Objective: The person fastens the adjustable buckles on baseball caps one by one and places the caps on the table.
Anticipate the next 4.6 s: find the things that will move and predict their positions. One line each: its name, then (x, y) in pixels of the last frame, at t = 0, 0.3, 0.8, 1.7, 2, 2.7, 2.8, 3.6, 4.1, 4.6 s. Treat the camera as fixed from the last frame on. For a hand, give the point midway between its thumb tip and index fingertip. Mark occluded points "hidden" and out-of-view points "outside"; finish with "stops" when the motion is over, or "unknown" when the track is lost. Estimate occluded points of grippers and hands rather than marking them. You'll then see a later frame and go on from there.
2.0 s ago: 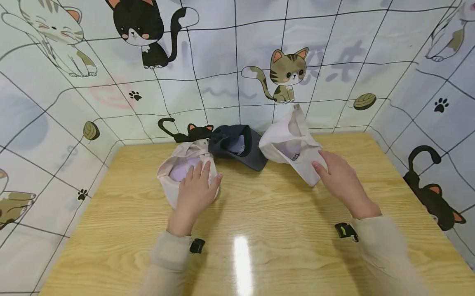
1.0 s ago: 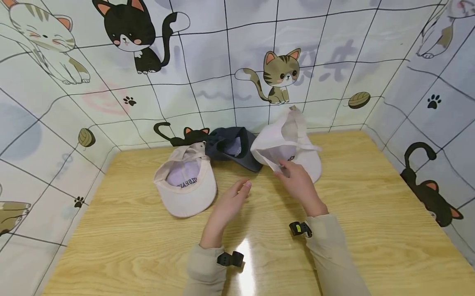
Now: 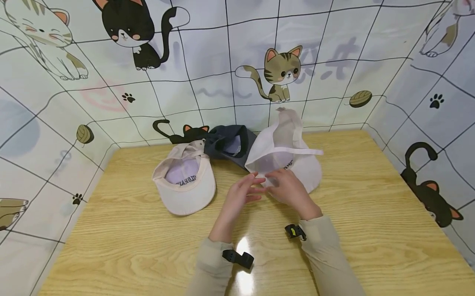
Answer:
white baseball cap: (284, 153) (285, 161) (282, 166) (291, 155) (291, 153) (282, 155) (282, 156) (271, 157) (270, 161) (271, 169)
left hand: (258, 174) (257, 169) (253, 166) (264, 168) (268, 176) (259, 173) (259, 174) (246, 166) (240, 164) (240, 164)
right hand: (269, 183) (267, 191) (268, 189) (321, 147) (337, 147) (323, 159) (322, 162) (306, 169) (308, 171) (305, 173)

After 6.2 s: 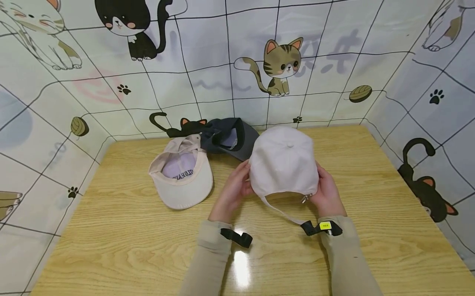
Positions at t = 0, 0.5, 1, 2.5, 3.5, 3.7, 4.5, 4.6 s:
white baseball cap: (284, 161) (280, 160) (276, 156) (263, 144) (261, 139) (261, 139) (266, 138) (266, 138)
left hand: (255, 162) (257, 165) (280, 184) (269, 167) (262, 158) (263, 158) (268, 160) (269, 161)

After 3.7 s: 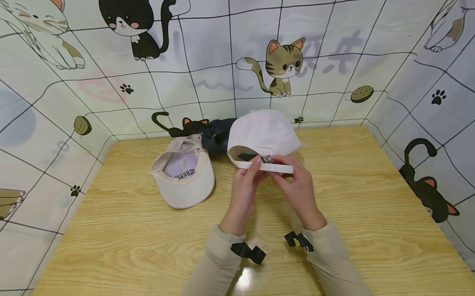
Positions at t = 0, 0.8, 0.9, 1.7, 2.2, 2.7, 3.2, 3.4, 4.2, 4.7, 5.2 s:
white baseball cap: (263, 138) (268, 137) (269, 137) (270, 138) (270, 139) (273, 137) (274, 136) (274, 136) (273, 136) stops
left hand: (265, 158) (270, 159) (271, 160) (271, 162) (269, 161) (270, 164) (287, 180) (288, 177) (268, 165) (261, 160) (266, 161)
right hand: (273, 165) (282, 160) (282, 160) (282, 160) (280, 162) (285, 161) (288, 160) (287, 160) (288, 160) (284, 162) (281, 163)

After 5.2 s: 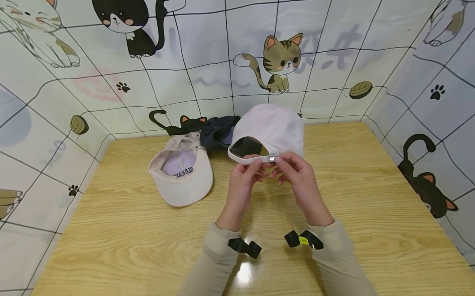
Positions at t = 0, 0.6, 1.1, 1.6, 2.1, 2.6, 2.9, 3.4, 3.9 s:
right hand: (279, 161) (274, 166) (276, 166) (275, 167) stops

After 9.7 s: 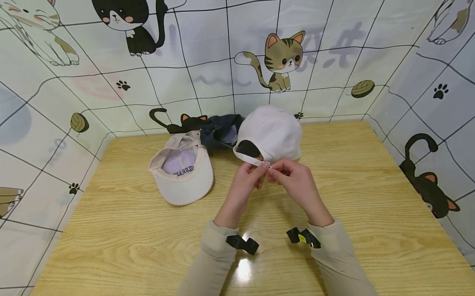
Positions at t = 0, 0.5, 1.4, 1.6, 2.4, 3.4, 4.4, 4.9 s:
left hand: (270, 165) (273, 166) (269, 162) (269, 161) (266, 161) (260, 163) (267, 161) (268, 160)

